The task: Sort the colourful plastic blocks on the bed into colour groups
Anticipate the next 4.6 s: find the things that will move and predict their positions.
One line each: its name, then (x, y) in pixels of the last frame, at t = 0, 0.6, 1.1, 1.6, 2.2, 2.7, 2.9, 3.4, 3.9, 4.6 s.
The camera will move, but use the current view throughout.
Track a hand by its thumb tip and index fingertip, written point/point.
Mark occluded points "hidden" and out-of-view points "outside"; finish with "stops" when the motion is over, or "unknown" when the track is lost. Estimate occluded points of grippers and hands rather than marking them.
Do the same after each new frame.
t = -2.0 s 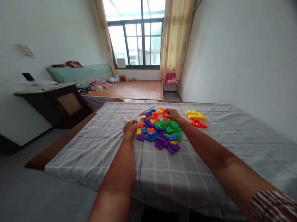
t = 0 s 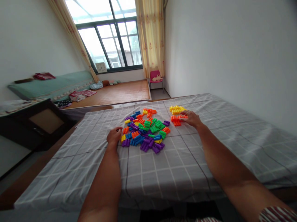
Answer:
orange plastic block: (167, 130) (167, 130) (167, 130) (167, 130) (189, 111) (185, 116) stops
orange plastic block: (153, 112) (153, 112) (153, 112) (153, 112) (153, 112) (153, 112) (153, 112) (153, 112) (151, 113) (157, 121)
orange plastic block: hidden hidden hidden hidden hidden hidden hidden (149, 117) (150, 116) (158, 125)
right hand: (181, 119)/(181, 115) (183, 120)/(184, 116) (181, 119)/(179, 117) (170, 128)/(166, 127) (184, 112)/(187, 112) (184, 115)/(186, 115) (184, 115)/(185, 115) (159, 117)/(158, 114) (150, 114)/(150, 112) (157, 123)/(157, 121)

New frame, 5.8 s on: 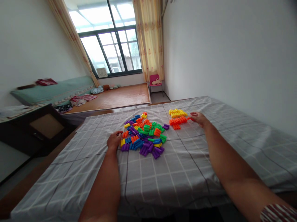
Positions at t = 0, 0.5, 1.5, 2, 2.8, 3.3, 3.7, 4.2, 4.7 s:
orange plastic block: (145, 114) (145, 114) (145, 114) (160, 113) (189, 112) (190, 116) (187, 116) stops
right hand: (189, 116)/(190, 115) (189, 121)/(190, 118) (151, 121)/(148, 117) unknown

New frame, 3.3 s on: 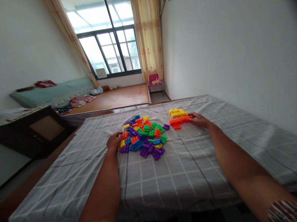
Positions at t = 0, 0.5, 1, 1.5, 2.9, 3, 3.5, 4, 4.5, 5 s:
orange plastic block: hidden (146, 123) (146, 123) (146, 122) (189, 116) (189, 116) (188, 118) (188, 118) hidden hidden
orange plastic block: hidden hidden (142, 127) (143, 125) (188, 129) (188, 129) (188, 129) (187, 125) hidden hidden
right hand: (189, 120)/(187, 116) (189, 118)/(188, 113) (163, 125)/(159, 123) (147, 124)/(144, 123) (188, 114)/(192, 115) (189, 114)/(193, 115) (189, 121)/(191, 120) (188, 128)/(184, 123) (164, 127)/(159, 125) (140, 123)/(140, 120)

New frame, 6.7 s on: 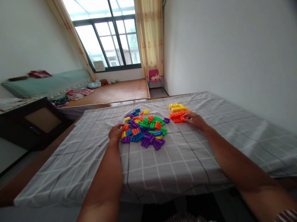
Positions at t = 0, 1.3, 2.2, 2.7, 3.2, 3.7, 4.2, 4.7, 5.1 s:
orange plastic block: (142, 118) (142, 118) (142, 118) (141, 118) (151, 113) (144, 118) hidden hidden hidden
orange plastic block: (135, 131) (135, 131) (135, 131) (135, 131) (135, 131) (136, 131) (142, 121) hidden hidden
orange plastic block: (126, 127) (126, 127) (126, 127) (126, 127) (126, 127) (126, 127) (127, 126) (131, 126) (166, 112)
left hand: (122, 127)/(124, 126) (123, 127)/(125, 126) (124, 127)/(125, 126) (124, 127)/(125, 126) (124, 127)/(125, 126) (123, 127)/(125, 126) (130, 128)/(129, 123) (130, 124)/(131, 120) (120, 122)/(121, 121)
right hand: (184, 120)/(183, 118) (150, 119)/(150, 116) (150, 117)/(150, 117) (140, 119)/(138, 118) (151, 113)/(150, 112) (136, 136)/(132, 132) (140, 123)/(137, 119) (133, 127)/(127, 124) (165, 114)/(165, 110)

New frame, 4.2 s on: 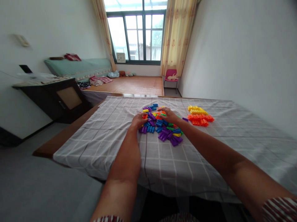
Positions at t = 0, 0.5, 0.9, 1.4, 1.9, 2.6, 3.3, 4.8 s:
orange plastic block: (145, 117) (151, 117) (189, 111) (210, 123) (211, 123) hidden hidden hidden
purple plastic block: hidden hidden hidden hidden hidden (177, 137) (164, 135) (219, 117)
left hand: (148, 119)/(147, 115) (151, 115)/(151, 112) (140, 111)/(140, 111) (142, 114)/(143, 113) (143, 115)/(144, 113) (143, 116)/(145, 114) (144, 116)/(145, 115) (146, 114)/(145, 115)
right hand: (159, 116)/(157, 112) (153, 119)/(148, 115) (186, 113)/(187, 109) (212, 122)/(216, 125) (214, 120)/(213, 119) (177, 133)/(174, 129) (162, 137)/(159, 133) (222, 116)/(223, 116)

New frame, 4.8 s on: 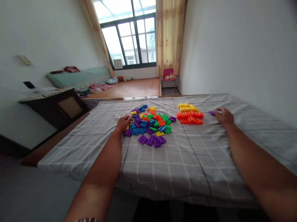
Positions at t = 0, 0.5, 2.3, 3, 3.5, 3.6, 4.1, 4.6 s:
purple plastic block: (150, 141) (150, 141) (221, 113) (216, 112) (213, 110) stops
right hand: (214, 111)/(216, 111) (210, 108)/(209, 105) (220, 110)/(224, 110) (212, 113)/(214, 111) (212, 114)/(212, 114) (211, 115)/(210, 114) (216, 114)/(213, 110) (213, 115)/(207, 113)

